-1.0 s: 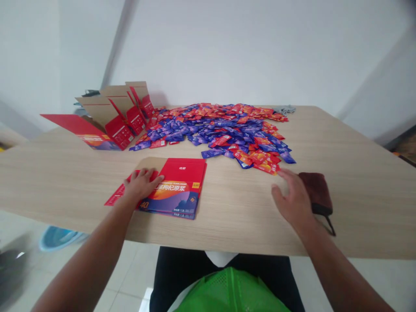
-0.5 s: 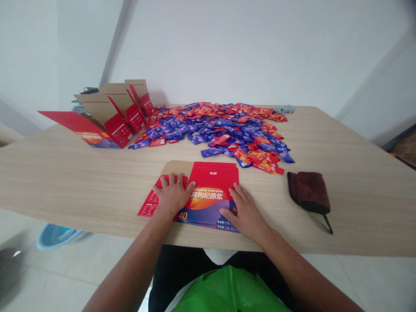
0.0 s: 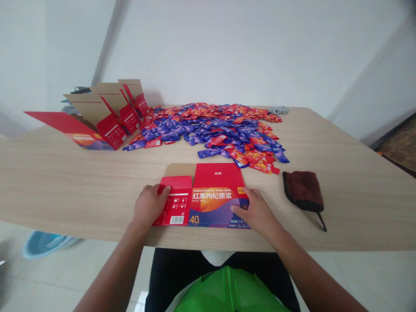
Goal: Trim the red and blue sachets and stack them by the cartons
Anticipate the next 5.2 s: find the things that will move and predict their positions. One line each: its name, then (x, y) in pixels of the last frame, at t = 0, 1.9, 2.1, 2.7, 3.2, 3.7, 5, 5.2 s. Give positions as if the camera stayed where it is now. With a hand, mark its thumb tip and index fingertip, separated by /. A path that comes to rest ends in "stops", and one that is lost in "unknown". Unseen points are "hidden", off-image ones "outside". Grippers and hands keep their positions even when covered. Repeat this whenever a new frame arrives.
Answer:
red and blue carton: (203, 198) (225, 168) (226, 163) (238, 170) (244, 170) (233, 168) (249, 184) (251, 189)
red and blue carton: hidden (193, 219) (193, 219) (193, 219) (179, 213) (165, 193) stops
left hand: (167, 186)/(162, 193) (189, 169)/(200, 155) (183, 155)/(203, 151) (191, 160)/(202, 158) (194, 183)/(196, 175) (203, 188)/(200, 159) (218, 200)/(226, 195) (218, 206)/(227, 199)
right hand: (234, 206)/(238, 191) (246, 186)/(251, 167) (245, 182)/(255, 162) unknown

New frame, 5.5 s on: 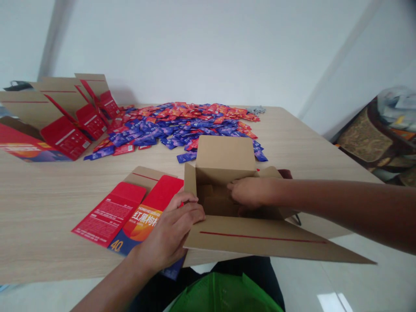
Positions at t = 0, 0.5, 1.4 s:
red and blue carton: (233, 199) (234, 200) (235, 208)

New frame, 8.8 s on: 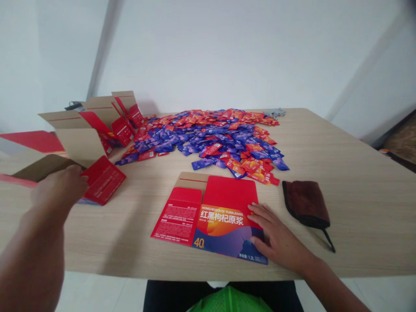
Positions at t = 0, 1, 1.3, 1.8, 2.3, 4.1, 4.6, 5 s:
red and blue carton: (68, 169) (81, 171) stops
red and blue carton: (209, 217) (210, 216) (216, 215) (212, 226) (209, 185) (207, 202) stops
left hand: (91, 178)/(83, 178) (175, 195)/(173, 182) (188, 196)/(179, 187) (174, 194)/(171, 201) (158, 189)/(157, 180) (179, 186)/(188, 181) (172, 186)/(173, 176) unknown
right hand: (254, 239)/(246, 218) (255, 238)/(246, 217) (259, 221)/(260, 201) (249, 215)/(249, 206) (258, 195)/(258, 180) (264, 218)/(259, 185) (267, 236)/(251, 216) (272, 242)/(252, 227)

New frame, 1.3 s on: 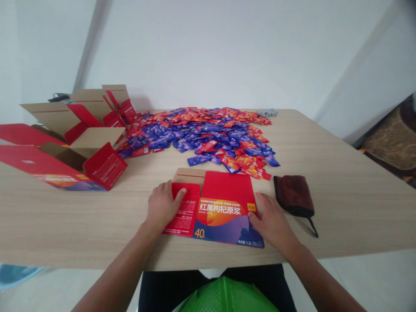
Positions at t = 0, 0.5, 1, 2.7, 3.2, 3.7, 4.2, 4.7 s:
red and blue carton: (211, 208) (208, 217) (205, 177) (204, 193) (205, 194) (205, 196) (204, 200) (207, 214)
left hand: (184, 191)/(175, 182) (170, 188)/(167, 195) (155, 182)/(154, 174) (177, 178)/(185, 174) (170, 178)/(171, 170) unknown
right hand: (252, 212)/(253, 194) (243, 205)/(243, 198) (252, 186)/(252, 173) (257, 206)/(253, 177) (259, 221)/(246, 204) (264, 226)/(246, 214) (263, 225)/(246, 222) (267, 265)/(241, 221)

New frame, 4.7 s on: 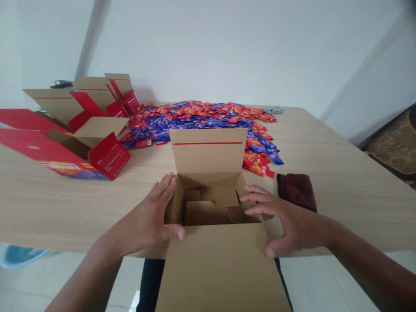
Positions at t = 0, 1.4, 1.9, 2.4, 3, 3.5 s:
red and blue carton: (212, 208) (208, 198) (214, 199) (213, 203) (214, 207) (193, 204)
left hand: (185, 237)/(178, 178) (192, 244)/(183, 224) (194, 246)/(184, 222) (194, 249)/(190, 215) (167, 205)/(160, 189) (151, 198)/(151, 197)

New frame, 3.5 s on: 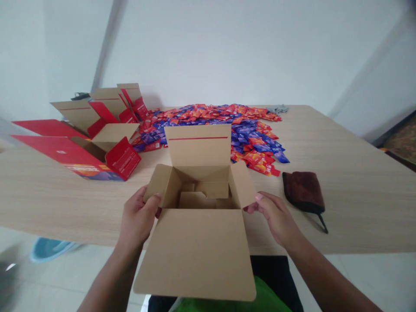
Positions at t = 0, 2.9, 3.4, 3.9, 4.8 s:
red and blue carton: (200, 198) hidden hidden (116, 184) (116, 184)
right hand: (256, 195)/(251, 208) (189, 219)/(186, 210) (198, 220)/(191, 212) (213, 203)/(206, 196) (250, 163)/(252, 149)

